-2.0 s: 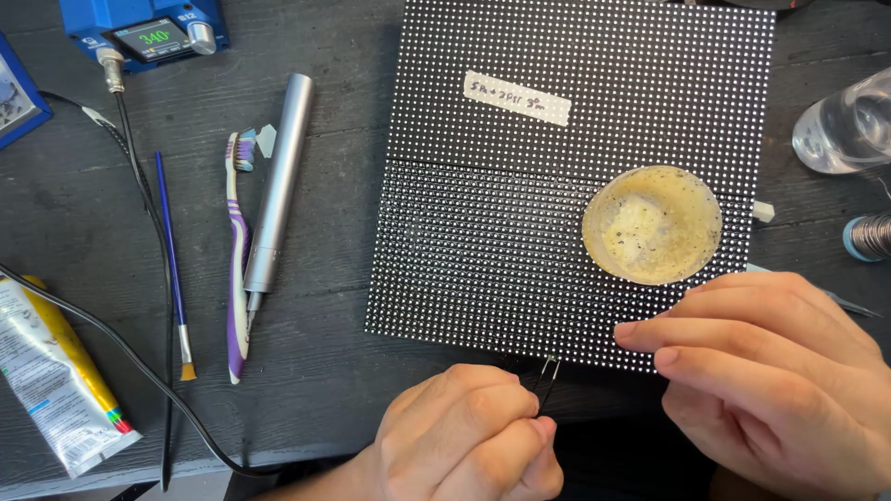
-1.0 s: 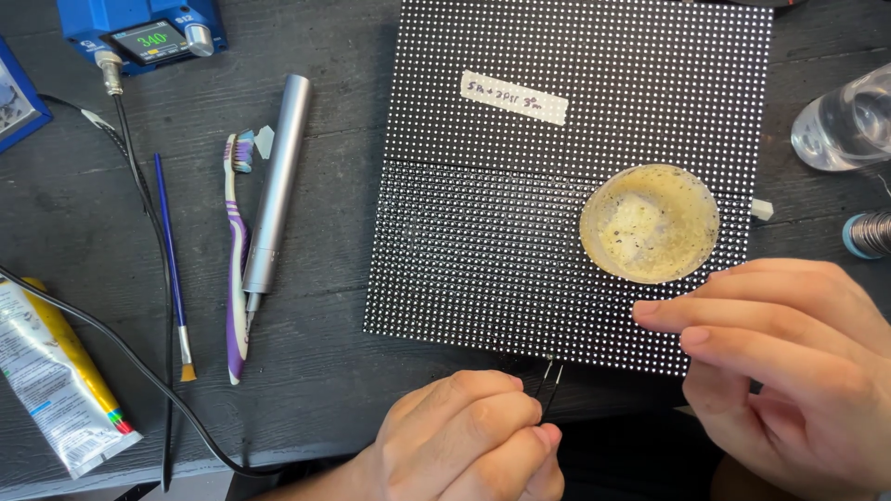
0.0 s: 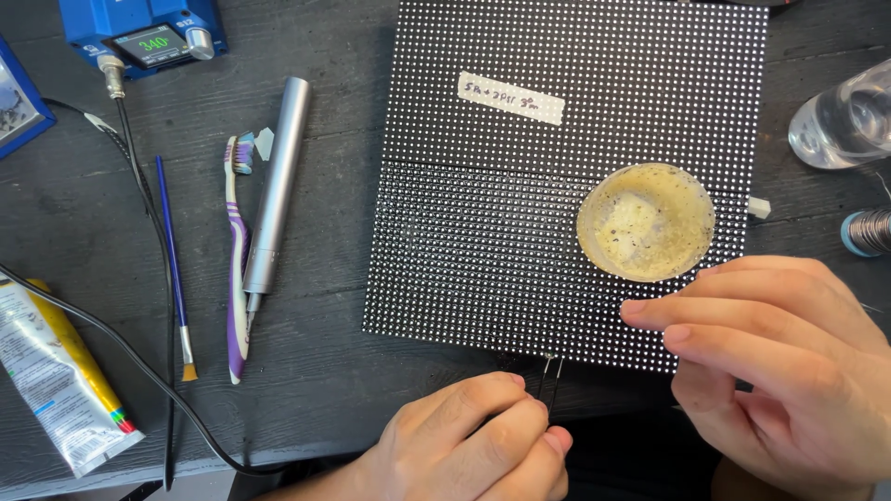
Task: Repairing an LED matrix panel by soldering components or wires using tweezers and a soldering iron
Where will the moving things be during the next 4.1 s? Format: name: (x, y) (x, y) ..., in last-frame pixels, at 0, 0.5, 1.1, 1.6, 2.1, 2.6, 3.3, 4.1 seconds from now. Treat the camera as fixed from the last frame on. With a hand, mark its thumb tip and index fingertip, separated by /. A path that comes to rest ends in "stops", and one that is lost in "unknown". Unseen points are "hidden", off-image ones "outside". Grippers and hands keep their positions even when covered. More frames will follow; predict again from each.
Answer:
left hand: (558, 432)/(542, 442) (563, 440)/(551, 435) (574, 434)/(554, 439) (577, 434)/(551, 440) (581, 434)/(556, 443) (583, 433)/(554, 445) (580, 436)/(554, 442) (574, 437)/(554, 442)
right hand: (691, 328)/(671, 334) (695, 326)/(671, 333) (690, 324)/(683, 335) (653, 340)/(638, 353) (664, 332)/(641, 348) stops

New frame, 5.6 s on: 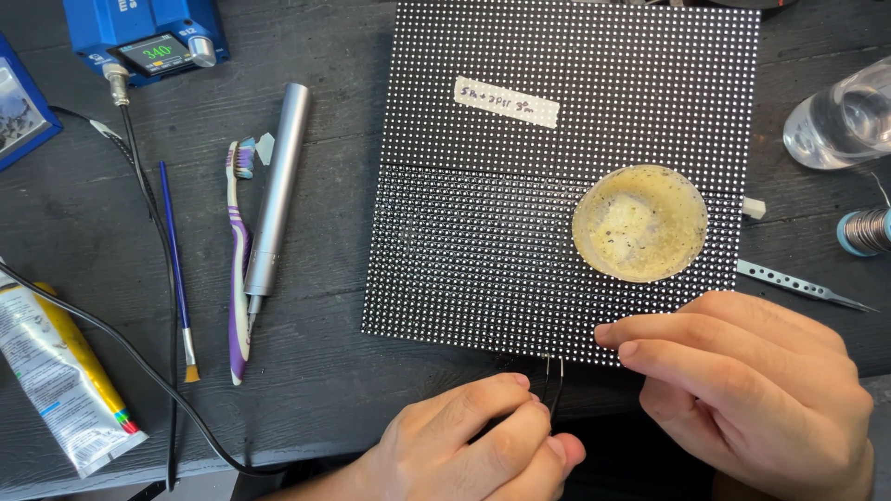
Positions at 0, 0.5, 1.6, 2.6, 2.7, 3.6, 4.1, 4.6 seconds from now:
black tweezers: (553, 394) (550, 394) (537, 382) (528, 376) (525, 379) (496, 432) (476, 408) (508, 398)
round plastic cup of yellow flux: (639, 223) (639, 223) (639, 223) (643, 283) (643, 284) (661, 269) (681, 218) (674, 213)
left hand: (576, 432)/(550, 443) (568, 437)/(542, 446) (557, 444)/(534, 450) (531, 472)/(534, 447) (528, 483)/(530, 456) outside/(486, 466) (504, 440)/(486, 445) (515, 423)/(506, 449)
right hand: (653, 336)/(633, 350) (659, 333)/(637, 349) (641, 295)/(730, 195) (628, 349)/(731, 241) (630, 345)/(725, 242) (656, 331)/(738, 237) (675, 272)/(747, 179) (664, 265)/(732, 180)

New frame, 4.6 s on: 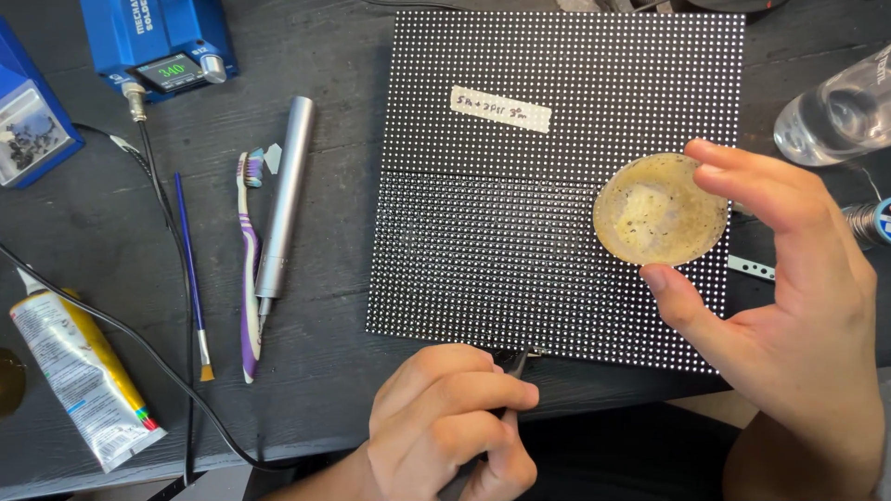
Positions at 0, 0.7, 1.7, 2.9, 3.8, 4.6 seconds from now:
black tweezers: (504, 390) (507, 387) (484, 350) (435, 268) stops
blue spool of solder wire: (871, 225) (871, 225) (871, 225) outside outside (712, 477)
left hand: (505, 408)/(498, 432) (512, 405)/(499, 427) (497, 384)/(482, 387) outside/(627, 495) outside outside
right hand: (648, 260)/(707, 178) (648, 262)/(703, 181) (740, 266)/(794, 169) outside outside (663, 497)/(747, 467)

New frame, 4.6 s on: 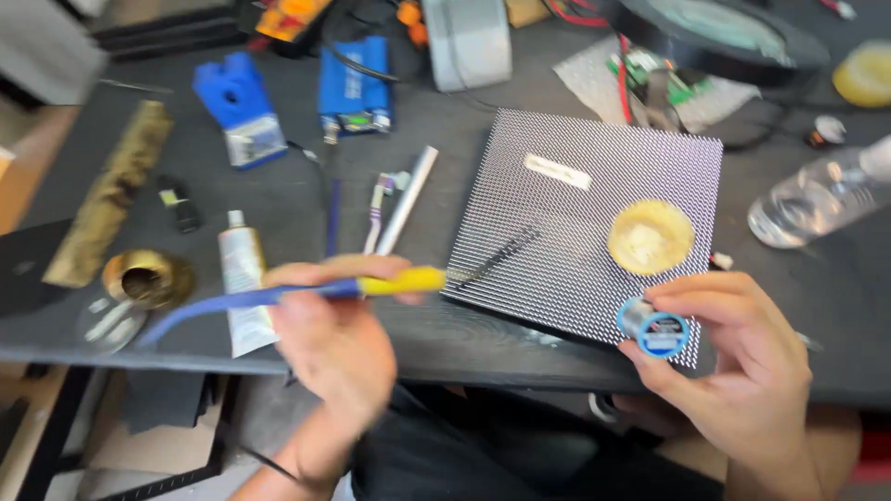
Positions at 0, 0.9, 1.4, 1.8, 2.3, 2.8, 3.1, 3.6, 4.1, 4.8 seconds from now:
blue spool of solder wire: (653, 327) (601, 332) (596, 334) (597, 340) (598, 345) (601, 350) (602, 352) (683, 366) (806, 271) (793, 271)
blue and yellow soldering iron: (341, 288) (427, 289) (430, 289) (429, 290) (430, 291) (430, 291) (430, 291) (432, 290) (441, 296) (390, 299)
left hand: (302, 300)/(317, 281) (436, 273)/(434, 268) (439, 275)/(433, 266) (437, 275)/(435, 266) (437, 276)/(435, 266) (437, 275)/(435, 267) (439, 276)/(434, 267) (439, 276)/(436, 266) (448, 286)/(445, 274) (385, 295)/(381, 286)
right hand: (627, 345)/(666, 307) (583, 321)/(595, 303) (579, 319)/(587, 302) (578, 324)/(589, 303) (580, 323)/(588, 305) (580, 323)/(591, 305) (581, 325)/(593, 307) (641, 356)/(669, 298) (788, 259)/(805, 229) (517, 261)/(491, 245)

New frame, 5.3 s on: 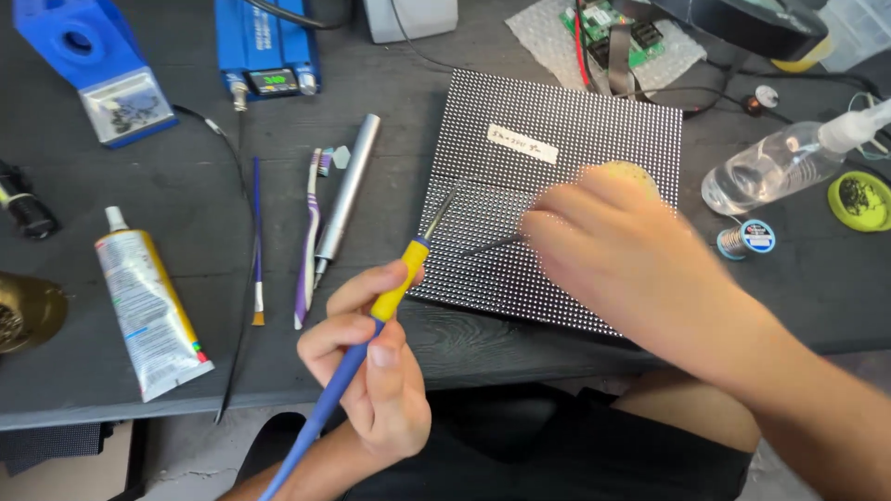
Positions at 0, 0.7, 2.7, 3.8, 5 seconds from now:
black tweezers: (510, 241) (681, 339) (630, 350) stops
blue and yellow soldering iron: (368, 334) (513, 354) (525, 402) (521, 383) (522, 387)
left hand: (378, 342)/(365, 334) (493, 380)/(526, 370) (490, 398)/(517, 403) (492, 378)/(513, 387) (493, 384)/(510, 393)
right hand: (536, 225)/(560, 255) (636, 316)/(620, 297) (584, 304)/(576, 293) (580, 300)/(571, 289) (579, 302)/(569, 291)

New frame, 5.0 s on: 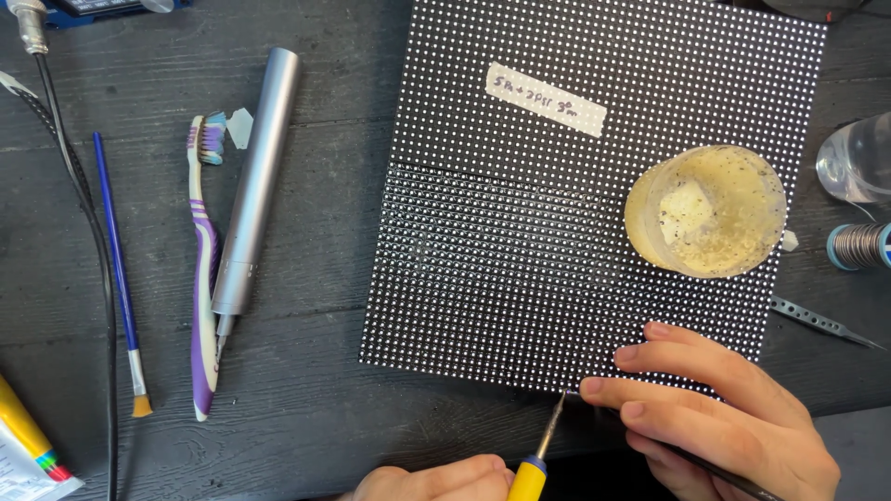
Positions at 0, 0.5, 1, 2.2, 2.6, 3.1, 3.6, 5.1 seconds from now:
left hand: (489, 480)/(512, 479) (488, 480)/(514, 473) (489, 484)/(510, 493) (486, 483)/(510, 483) (484, 480)/(505, 481) (478, 477)/(497, 491) (484, 489)/(508, 491) (485, 488)/(506, 493)

